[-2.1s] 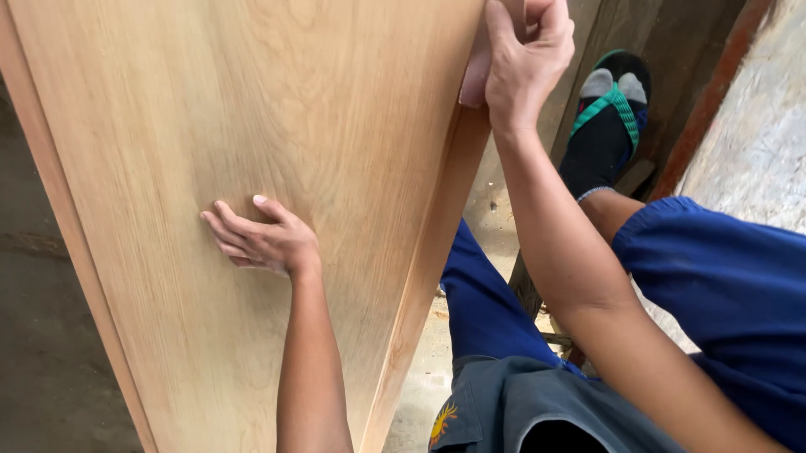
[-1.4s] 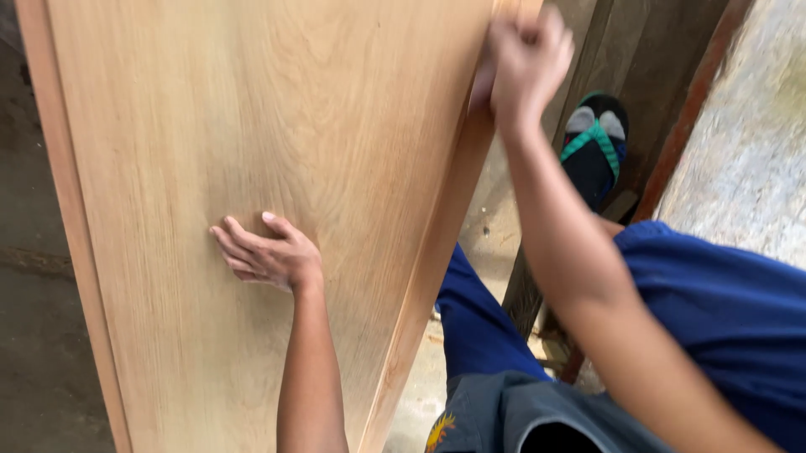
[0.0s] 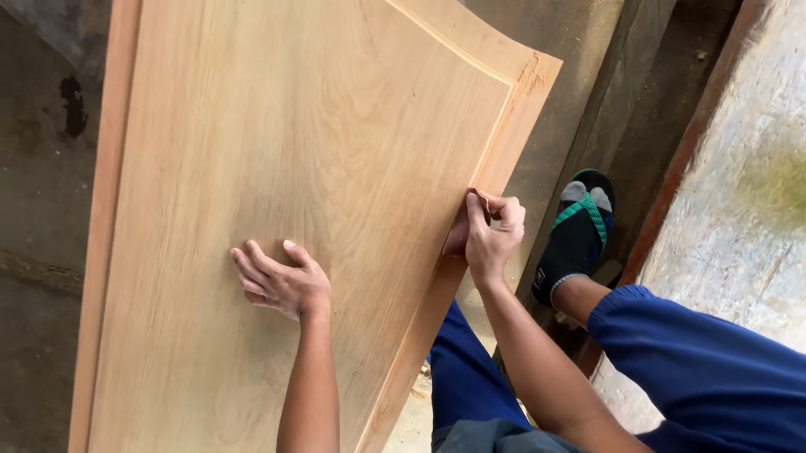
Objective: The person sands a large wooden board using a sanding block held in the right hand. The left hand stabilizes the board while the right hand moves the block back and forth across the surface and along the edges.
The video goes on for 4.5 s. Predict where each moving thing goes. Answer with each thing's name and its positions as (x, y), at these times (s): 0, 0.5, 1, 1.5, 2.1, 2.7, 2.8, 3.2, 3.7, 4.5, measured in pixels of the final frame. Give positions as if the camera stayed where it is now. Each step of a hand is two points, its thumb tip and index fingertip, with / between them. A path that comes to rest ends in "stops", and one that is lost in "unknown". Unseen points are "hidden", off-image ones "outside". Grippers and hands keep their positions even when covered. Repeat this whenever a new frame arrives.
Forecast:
reddish-brown folded sandpaper: (462, 226) (481, 184) (509, 119) (476, 190) (501, 130) (444, 260) (462, 225) (436, 283) (403, 363) (458, 260)
right hand: (469, 196)/(481, 200) (491, 148)/(505, 159) (516, 77)/(530, 89) (489, 156)/(507, 174) (511, 89)/(525, 98) (455, 232)/(457, 238) (477, 191)/(495, 207) (449, 253)/(457, 265) (399, 363)/(407, 370) (466, 236)/(473, 241)

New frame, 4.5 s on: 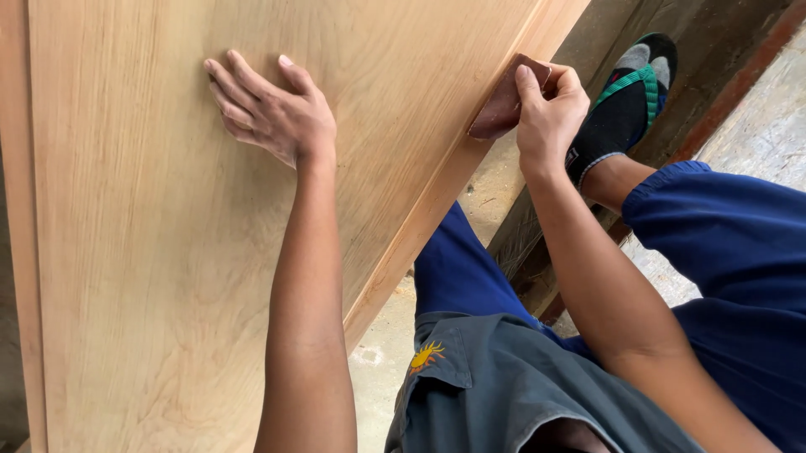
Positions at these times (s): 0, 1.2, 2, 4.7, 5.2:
reddish-brown folded sandpaper: (505, 101) (488, 132) (563, 12) outside outside
left hand: (279, 60)/(229, 55) (282, 60)/(234, 51) (287, 58)/(240, 49) outside outside
right hand: (524, 66)/(531, 75) (503, 97)/(515, 99) outside/(590, 13) unknown

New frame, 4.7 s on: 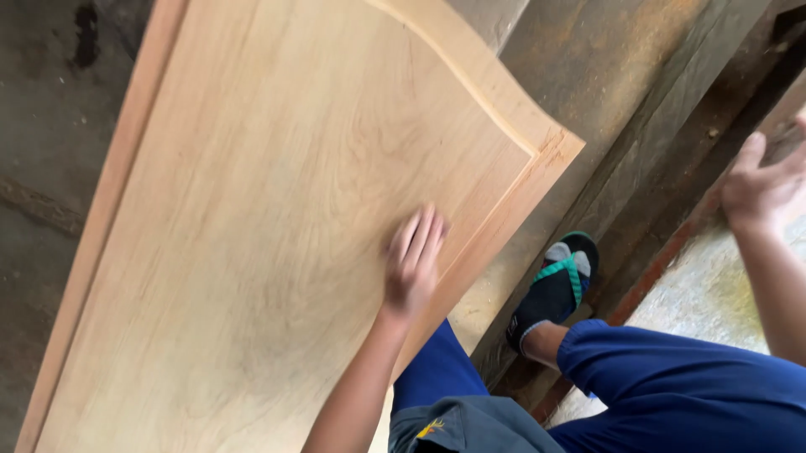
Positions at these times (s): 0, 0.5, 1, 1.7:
reddish-brown folded sandpaper: (435, 229) (478, 189) (476, 232) (473, 216)
left hand: (439, 235)/(440, 217) (481, 197)/(482, 177) (480, 244)/(478, 220) (476, 223)/(478, 200)

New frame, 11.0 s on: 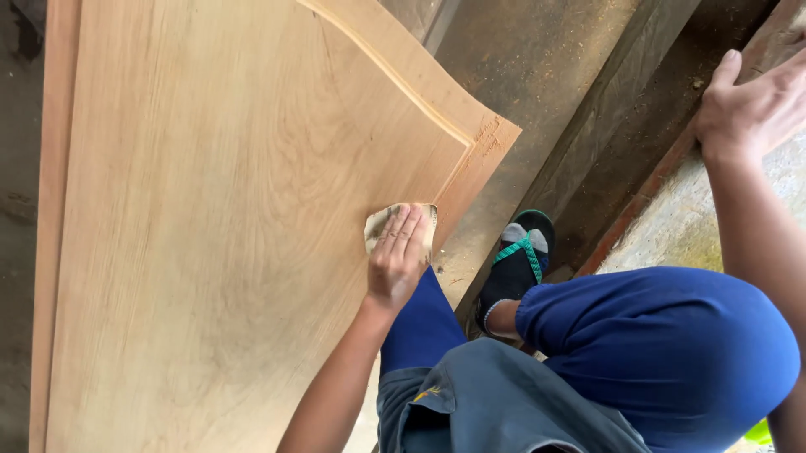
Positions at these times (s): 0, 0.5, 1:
pale yellowish sandpaper piece: (399, 228) (431, 184) (447, 166)
left hand: (414, 224)/(430, 205) (443, 204)/(455, 175) (460, 171)/(473, 142)

